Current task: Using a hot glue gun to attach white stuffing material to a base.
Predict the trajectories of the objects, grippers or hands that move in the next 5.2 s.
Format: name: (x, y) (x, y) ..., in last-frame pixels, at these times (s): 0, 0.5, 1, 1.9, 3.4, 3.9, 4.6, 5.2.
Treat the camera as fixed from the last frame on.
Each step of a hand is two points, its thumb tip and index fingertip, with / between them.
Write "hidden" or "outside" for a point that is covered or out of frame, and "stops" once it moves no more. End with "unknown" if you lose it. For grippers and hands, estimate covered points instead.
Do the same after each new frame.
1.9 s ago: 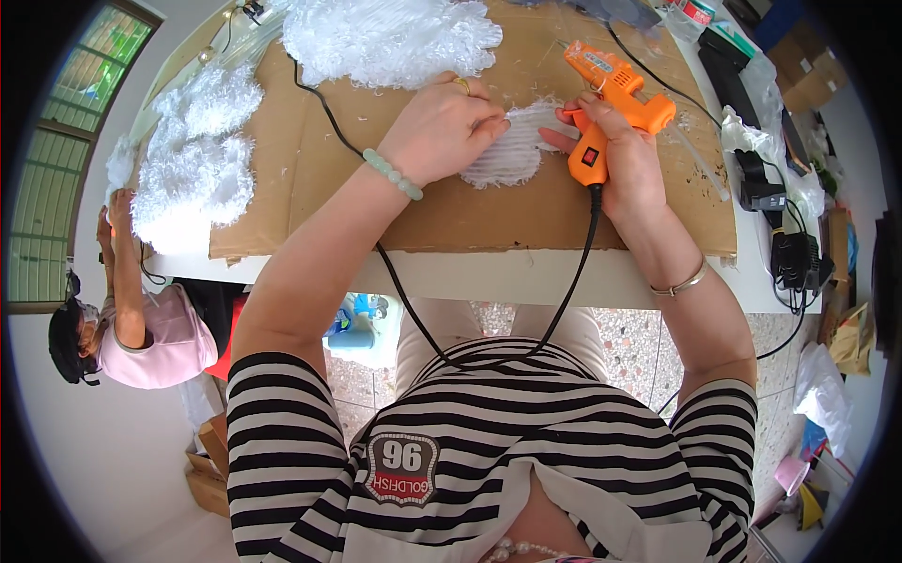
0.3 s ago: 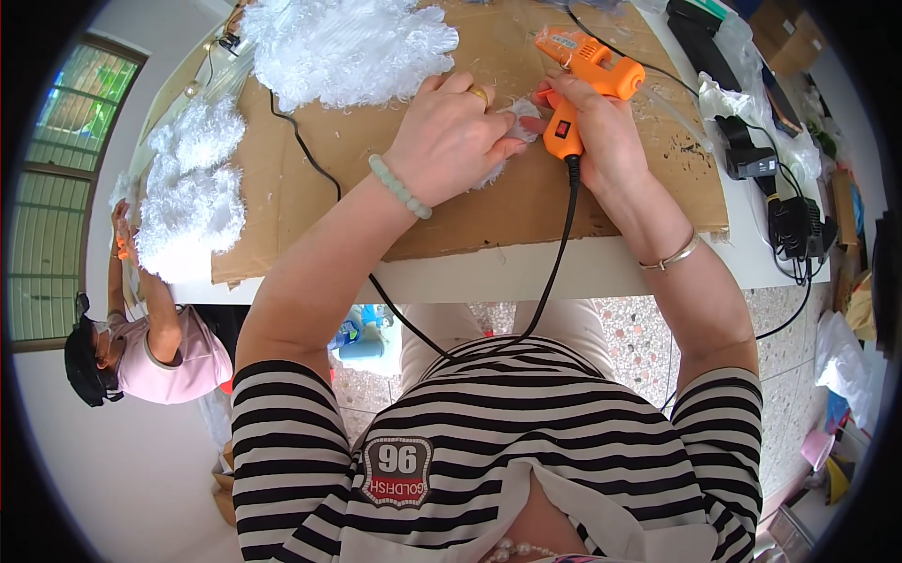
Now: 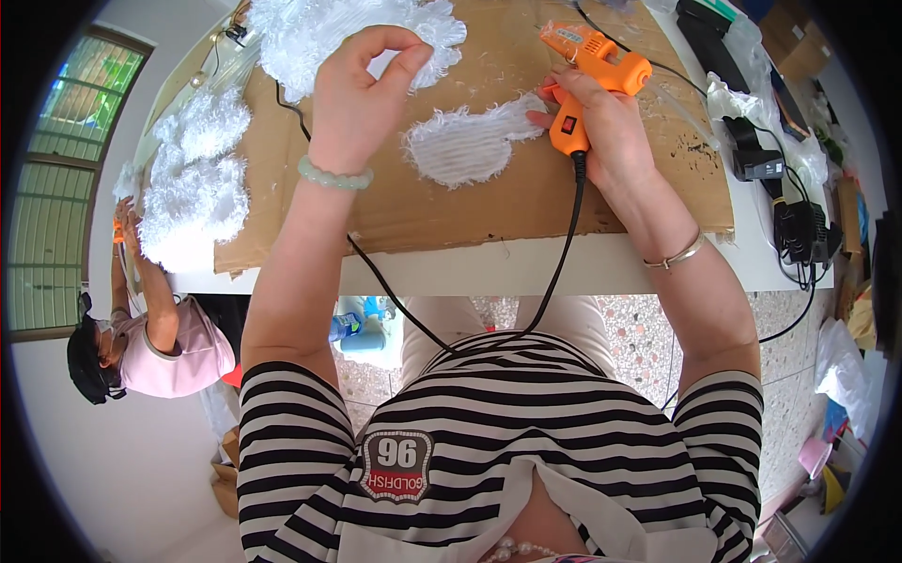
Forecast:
orange hot glue gun: (595, 73) (556, 69) (525, 126) (522, 126) (556, 67) (551, 73) (539, 122) (532, 128)
left hand: (428, 58)/(423, 57) (365, 145)/(361, 117) (417, 121)/(426, 84) (417, 117)/(425, 84) (431, 136)/(428, 130) (389, 127)/(389, 124) (420, 162)/(419, 151) (435, 150)/(431, 143)
right hand: (563, 72)/(555, 67) (539, 96)/(526, 90) (505, 159)/(509, 148) (500, 159)/(504, 153) (542, 74)/(532, 96) (532, 83)/(519, 99) (523, 156)/(517, 133) (516, 169)/(518, 152)

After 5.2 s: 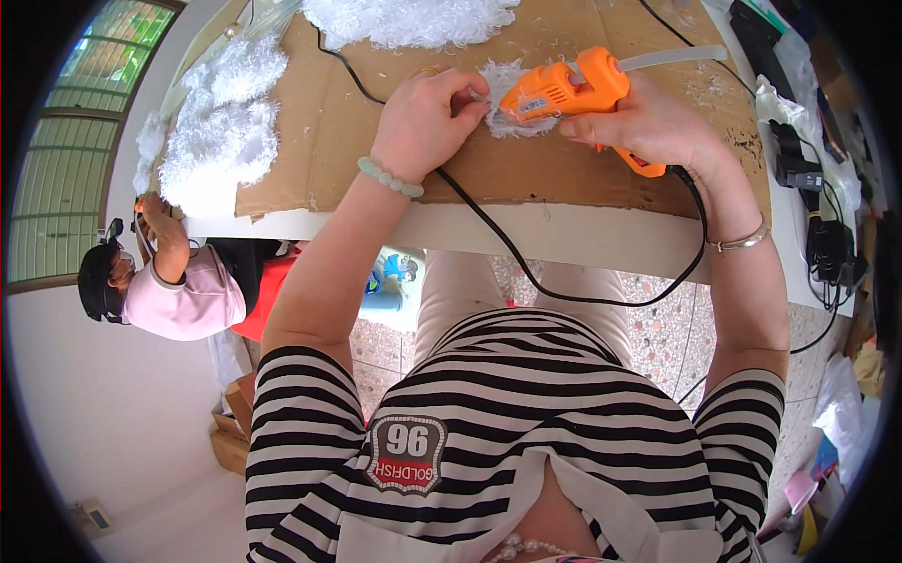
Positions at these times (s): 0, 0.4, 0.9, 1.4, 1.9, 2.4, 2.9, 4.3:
orange hot glue gun: (585, 93) (596, 94) (602, 94) (604, 99) (637, 91) (627, 101) (638, 114) (662, 120)
white fuzzy fabric piece: (516, 99) (516, 99) (516, 99) (516, 99) (516, 99) (516, 99) (549, 91) (549, 89)
left hand: (481, 105)/(478, 98) (489, 97)/(488, 96) (470, 83)/(468, 77) (493, 116)/(491, 102) (485, 92)/(483, 75) (512, 123)/(512, 111) (511, 114)/(516, 101) (512, 112)/(521, 98)
right hand: (566, 131)/(568, 115) (579, 135)/(585, 121) (588, 134)/(588, 114) (588, 141)/(591, 120) (625, 134)/(617, 105) (616, 143)/(614, 110) (621, 154)/(625, 128) (640, 157)/(646, 142)

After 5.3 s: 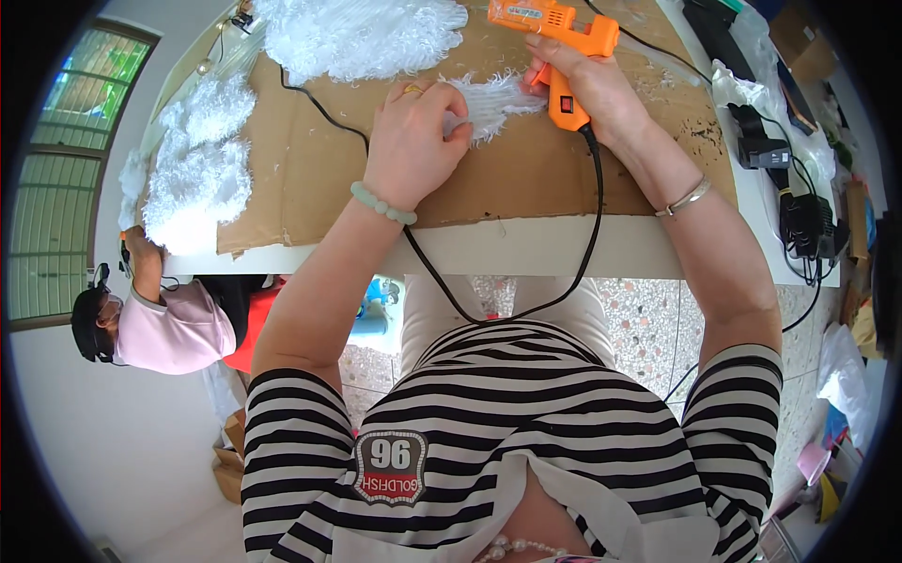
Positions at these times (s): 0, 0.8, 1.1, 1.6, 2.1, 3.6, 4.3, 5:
orange hot glue gun: (567, 37) (561, 38) (563, 38) (559, 34) (562, 34) (590, 18) (640, 98) (627, 93)
left hand: (461, 126)/(458, 118) (479, 119)/(471, 115) (472, 107)/(467, 94) (459, 76)/(450, 71) (470, 185)/(469, 150) (440, 43)/(451, 24) (488, 94)/(500, 83) (488, 98)/(503, 87)
right hand: (532, 40)/(528, 54) (524, 39)/(527, 60) (527, 38)/(525, 57) (525, 38)/(525, 60) (527, 42)/(526, 62) (561, 25)/(547, 37) (613, 114)/(619, 110) (601, 111)/(613, 120)

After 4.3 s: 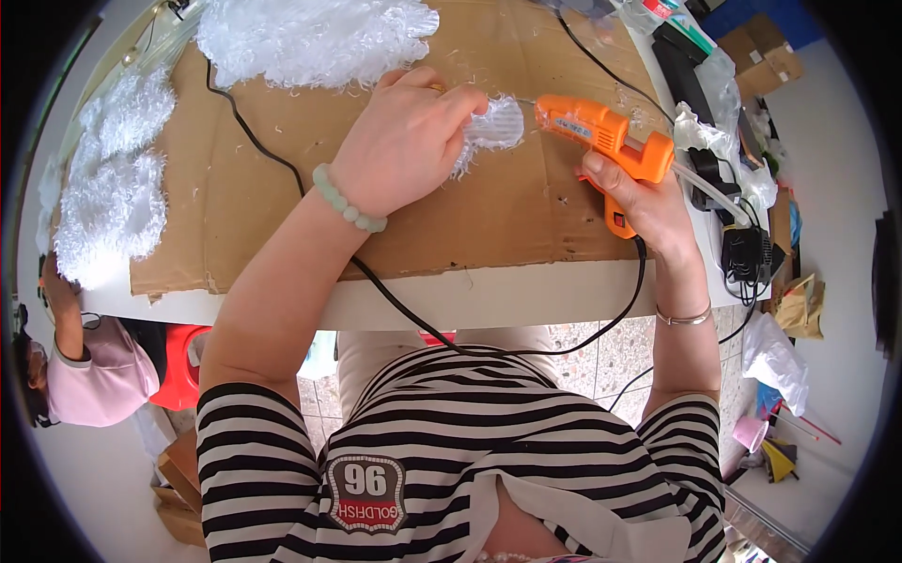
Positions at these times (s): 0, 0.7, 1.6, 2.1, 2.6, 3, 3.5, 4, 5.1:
orange hot glue gun: (617, 144) (606, 138) (618, 162) (612, 164) (595, 156) (588, 157) (630, 148) (643, 102) (621, 84)
white fuzzy fabric piece: (479, 128) (477, 132) (480, 132) (481, 131) (477, 129) (475, 129) (469, 134) (491, 125) (449, 126)
left hand: (455, 120)/(473, 111) (455, 125)/(474, 115) (457, 126)/(469, 117) (456, 125)/(467, 119) (459, 117)/(474, 110) (458, 115)/(473, 108) (444, 107)/(469, 99) (475, 123)/(473, 116) (423, 98)/(422, 90)
right hand: (590, 159)/(589, 150) (578, 154)/(584, 161) (588, 184)/(595, 185) (581, 187)/(587, 187) (564, 181)/(575, 180) (556, 183)/(568, 181) (597, 171)/(594, 175) (635, 89)/(619, 106) (608, 65)/(586, 92)

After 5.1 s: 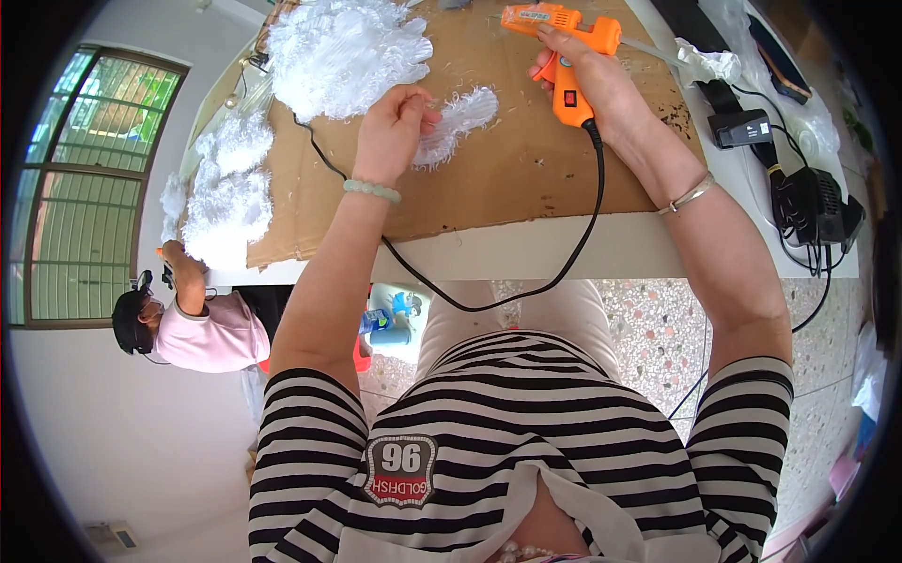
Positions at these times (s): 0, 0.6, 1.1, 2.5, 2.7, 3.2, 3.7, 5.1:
orange hot glue gun: (569, 39) (568, 39) (570, 37) (592, 26) (589, 29) stops
white fuzzy fabric piece: (451, 124) (466, 112) (464, 108) (451, 113) (447, 117) (441, 126) (441, 129) (458, 108)
left hand: (428, 108)/(429, 101) (461, 122)/(453, 118) (471, 113)/(462, 99) (465, 106)/(476, 93) (463, 106)/(467, 97) (465, 101)/(470, 72) (463, 103)/(466, 98) (439, 99)/(454, 91)
right hand: (544, 28)/(542, 60) (539, 29)/(536, 59) (539, 32)/(534, 54) (568, 13)/(559, 38) (564, 14)/(557, 42) (559, 18)/(555, 45) (556, 17)/(552, 46) (560, 23)/(554, 38)

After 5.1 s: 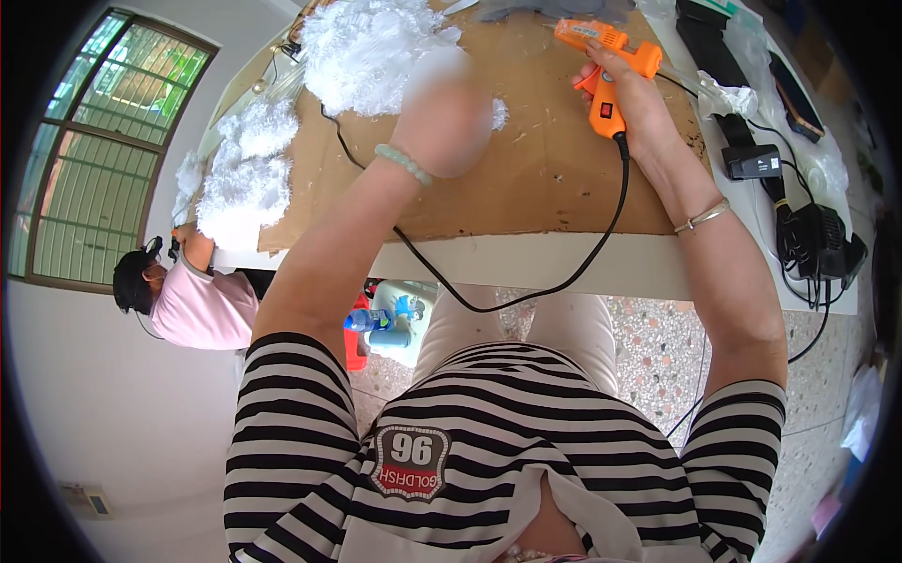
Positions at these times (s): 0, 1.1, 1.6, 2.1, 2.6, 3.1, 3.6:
white fuzzy fabric piece: (486, 118) (460, 134) (454, 125) (332, 120) (322, 162) (341, 164) (247, 186)
left hand: (469, 107)/(484, 102) (439, 138)/(415, 127) (439, 136)/(425, 99) (325, 140)/(320, 129) (313, 186)/(300, 169) (343, 187)/(321, 158) (241, 190)/(226, 186)
right hand: (592, 47)/(584, 61) (591, 44)/(588, 68) (592, 44)/(585, 63) (601, 45)/(594, 60) (613, 45)/(607, 63) stops

